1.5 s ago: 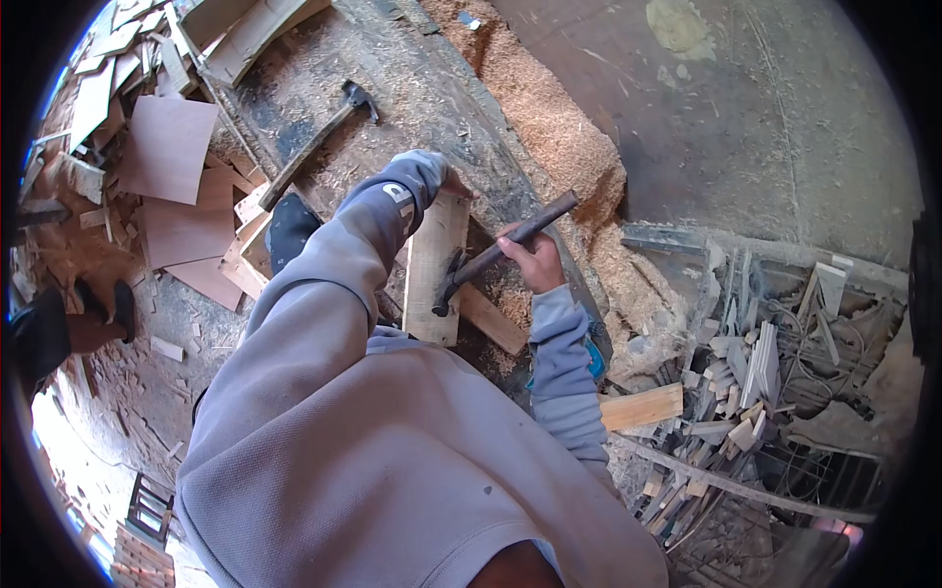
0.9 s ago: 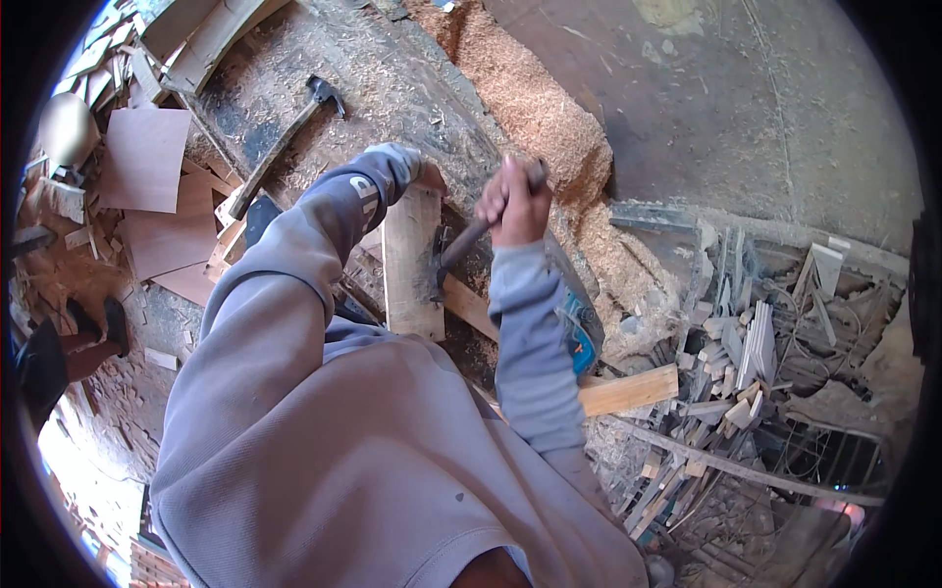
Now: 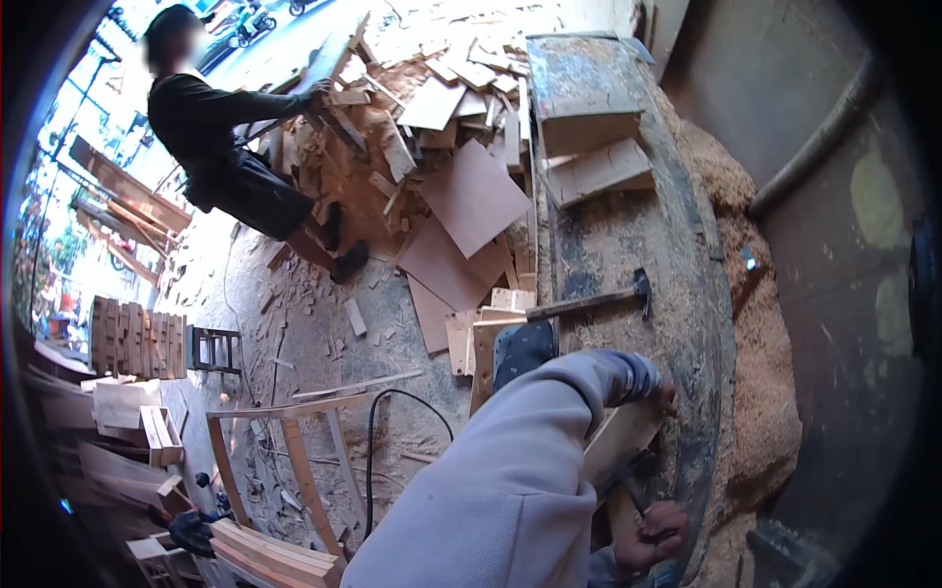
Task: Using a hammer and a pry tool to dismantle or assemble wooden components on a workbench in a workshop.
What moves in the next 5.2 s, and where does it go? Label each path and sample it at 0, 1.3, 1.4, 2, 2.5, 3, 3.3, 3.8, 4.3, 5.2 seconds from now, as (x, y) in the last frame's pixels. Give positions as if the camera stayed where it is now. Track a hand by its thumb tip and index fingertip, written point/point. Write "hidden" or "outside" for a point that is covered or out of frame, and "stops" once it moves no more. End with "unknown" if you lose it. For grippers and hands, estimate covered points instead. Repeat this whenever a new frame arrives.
claw hammer with metal pipe handle: (634, 497) (650, 503) (647, 503) (660, 501) (675, 499) (647, 512) (664, 501) (666, 505) (657, 506) (652, 505)
claw hammer with wooden handle: (592, 303) (592, 303) (592, 303) (592, 303) (592, 303) (592, 303) (592, 303) (592, 303) (592, 303) (609, 333)
wide pale wooden board: (621, 438) (620, 455) (621, 455) (603, 442) (612, 439) (610, 450) (605, 449) (614, 452) stops
left hand: (674, 421)/(668, 418) (666, 409)/(634, 394) (666, 411)/(635, 394) (644, 394)/(652, 391) (642, 395)/(647, 393) (642, 391)/(644, 387) (640, 395)/(645, 388) (660, 408)/(640, 395) (636, 320)/(631, 325) (589, 376)/(587, 352)
right hand: (680, 533)/(654, 533) (617, 551)/(610, 548) (612, 555)/(605, 551) (664, 544)/(638, 549) (668, 525)/(652, 534) (606, 550)/(601, 550) (690, 513)/(661, 530) (679, 555)/(654, 551) (672, 534)/(664, 536) (598, 547)/(597, 536)

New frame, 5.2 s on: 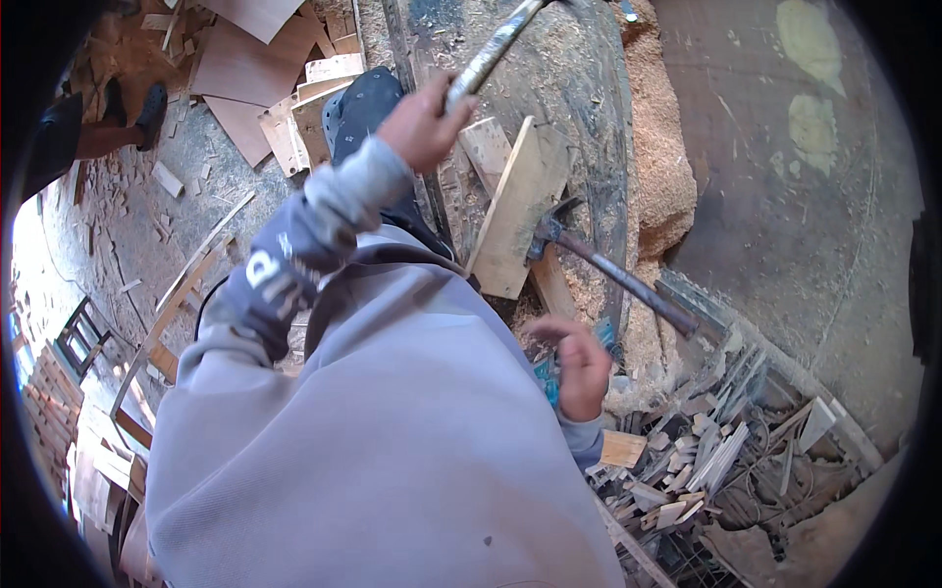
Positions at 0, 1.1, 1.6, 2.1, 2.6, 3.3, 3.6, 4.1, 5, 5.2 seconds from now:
claw hammer with metal pipe handle: (611, 270) (618, 285) (607, 271) (605, 272) (607, 278) (612, 297) (614, 303) (612, 309) (591, 332) (595, 325)
claw hammer with wooden handle: (493, 51) (672, 362) (761, 341) (807, 346) (756, 351) (761, 354) (679, 365) (697, 382) (634, 397) (717, 405)
left hand: (478, 107)/(464, 79) (623, 320)/(652, 292) (601, 287)/(609, 264) (605, 283)/(604, 267) (604, 284)/(604, 272) (605, 306)/(609, 297) (607, 313)/(609, 304) (619, 312)/(602, 306) (602, 324)/(593, 319) (604, 324)/(594, 316)
right hand: (567, 338)/(552, 321) (663, 392)/(647, 372) (762, 363)/(737, 360) (796, 362)/(774, 360) (730, 398)/(716, 393) (754, 385)/(731, 384) (700, 403)/(680, 407) (700, 406)/(674, 405) (643, 429)/(623, 431) (709, 422)/(687, 418)

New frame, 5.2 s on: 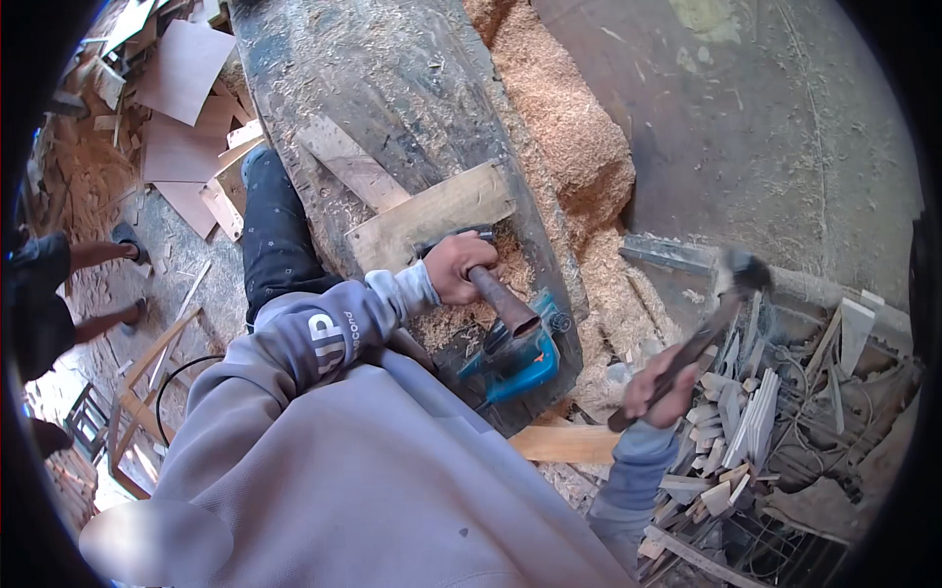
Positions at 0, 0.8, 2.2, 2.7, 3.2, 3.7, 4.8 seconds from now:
claw hammer with metal pipe handle: (486, 284) (445, 286) (448, 179) (441, 181) (436, 60) (474, 35) hidden
claw hammer with wooden handle: (698, 341) (522, 291) hidden hidden hidden hidden hidden
wide pale wooden board: (430, 220) (406, 193) (401, 184) (352, 153) (361, 132) (400, 95) hidden
left hand: (498, 280)/(479, 273) (471, 262)/(447, 264) (359, 246)/(351, 220) (389, 135)/(404, 109) (418, 130)/(422, 108) (445, 95)/(441, 88) (367, 186)/(363, 180)
right hand: (691, 367)/(657, 371) (522, 281)/(527, 293) (501, 120)/(483, 131) (363, 216)/(392, 201) (270, 364)/(267, 361) (248, 361)/(246, 362) (352, 432)/(356, 431)

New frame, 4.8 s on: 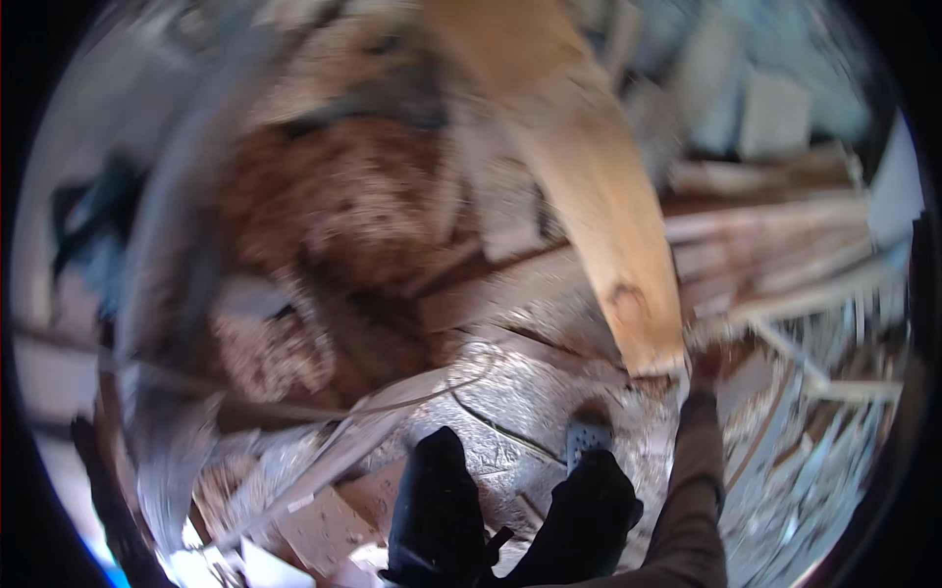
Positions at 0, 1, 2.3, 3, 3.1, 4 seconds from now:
claw hammer with metal pipe handle: hidden (106, 379) (49, 406) hidden hidden hidden
wide pale wooden board: hidden (161, 440) (107, 443) (191, 417) (187, 418) (166, 388)
small reddish wood block: hidden (148, 394) (136, 403) (145, 417) stops
left hand: (140, 451)/(142, 453) (122, 390)/(128, 389) (89, 405)/(94, 398) (150, 370)/(163, 376) stops
right hand: (714, 353)/(713, 344) (109, 404)/(103, 392) unknown

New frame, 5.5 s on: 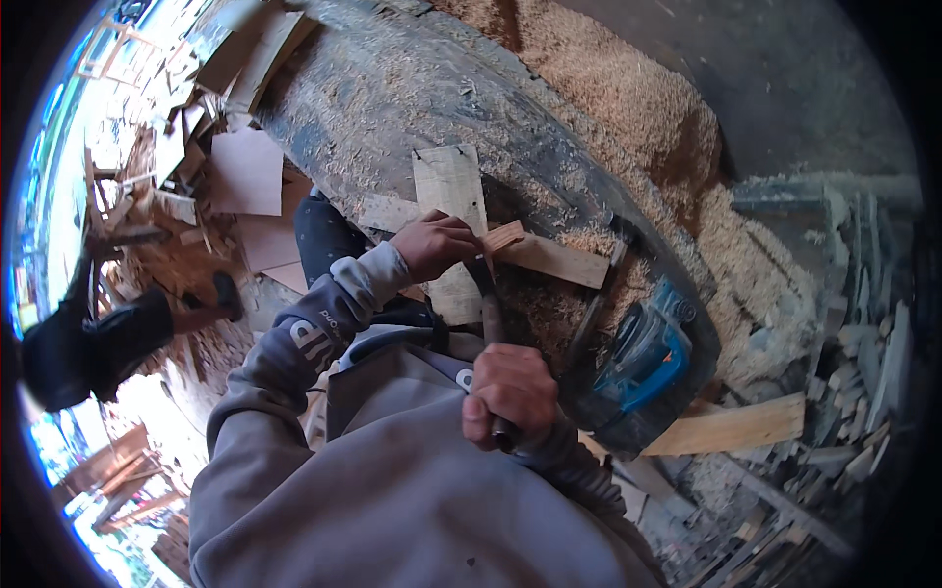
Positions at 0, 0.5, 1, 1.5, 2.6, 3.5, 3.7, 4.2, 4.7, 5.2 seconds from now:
claw hammer with metal pipe handle: (492, 320) (525, 259) hidden hidden hidden (500, 175) (506, 156) (497, 138) (475, 157) (455, 168)
wide pale wooden board: (450, 220) (450, 220) (450, 220) (450, 220) (460, 283) (462, 266) (466, 271) (474, 271) stops
small reddish wood block: (503, 237) (502, 240) (524, 236) (522, 224) (484, 207) (466, 202) (472, 203) (476, 203) stops
left hand: (456, 253)/(481, 257) (420, 94)/(418, 85) (259, 166)/(268, 158) (367, 269)/(359, 252) (453, 228)/(432, 190) (453, 163)/(458, 155) (466, 212)/(467, 192) (469, 215)/(468, 198) (495, 146)/(494, 158) (511, 183)/(507, 182)
right hand: (466, 393)/(493, 404) (500, 257)/(499, 234) (525, 256)/(518, 214) (513, 246)/(522, 220) (491, 196)/(506, 188) (494, 23)/(502, 57) (480, 21)/(490, 50) (456, 17)/(466, 39) (469, 8)/(490, 50) (464, 21)/(482, 70)

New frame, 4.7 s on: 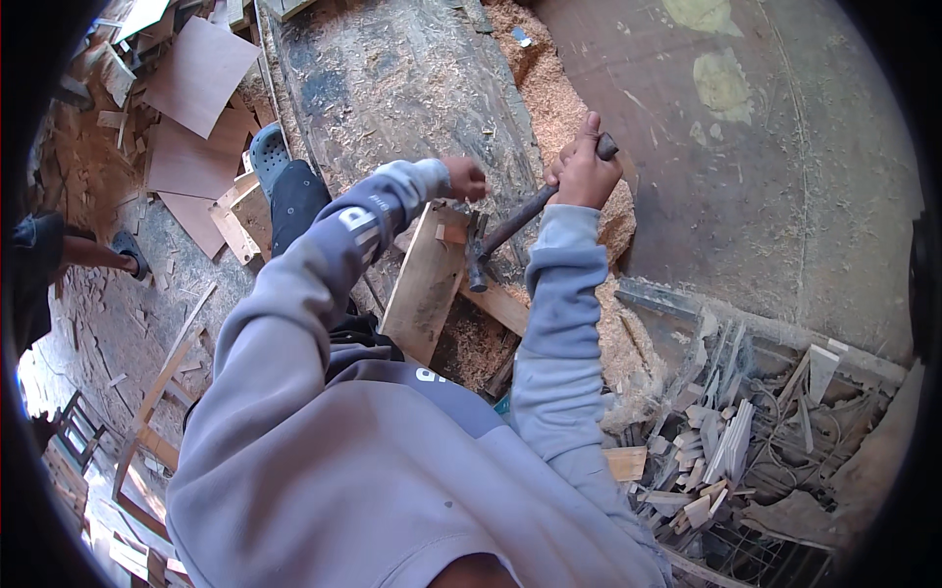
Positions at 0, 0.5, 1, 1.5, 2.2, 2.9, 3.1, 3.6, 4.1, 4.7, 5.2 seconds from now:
claw hammer with metal pipe handle: (520, 219) (521, 230) (516, 252) (532, 223) (566, 278) (539, 353) (500, 377) (447, 407) (477, 423) (506, 237) (477, 162)
wide pale wooden board: (427, 282) (422, 286) (415, 290) (418, 287) (403, 250) (434, 273) (434, 273) (434, 273) (434, 277) (432, 287) (432, 287)
small reddish wood block: (452, 234) (452, 234) (452, 234) (452, 234) (452, 234) (452, 234) (452, 234) (452, 234) (478, 236) (449, 211) (433, 217)
left hand: (489, 192)/(478, 198) (479, 225)/(468, 219) (478, 226)/(464, 221) (482, 227)/(461, 224) (472, 226)/(447, 221) (422, 291)/(464, 254) (392, 303)/(437, 282) (267, 309)/(258, 275) (449, 241)/(462, 221) (433, 226)/(427, 195) (422, 231)/(425, 211)
right hand: (594, 113)/(583, 152) (601, 135)/(582, 174) (598, 172)/(574, 208) (604, 118)/(589, 164) (543, 279)/(535, 302) (613, 407)/(585, 413) (596, 412)/(570, 416) (479, 413)/(479, 411) (515, 421)/(513, 429) (597, 136)/(596, 184) (483, 39)/(490, 52)

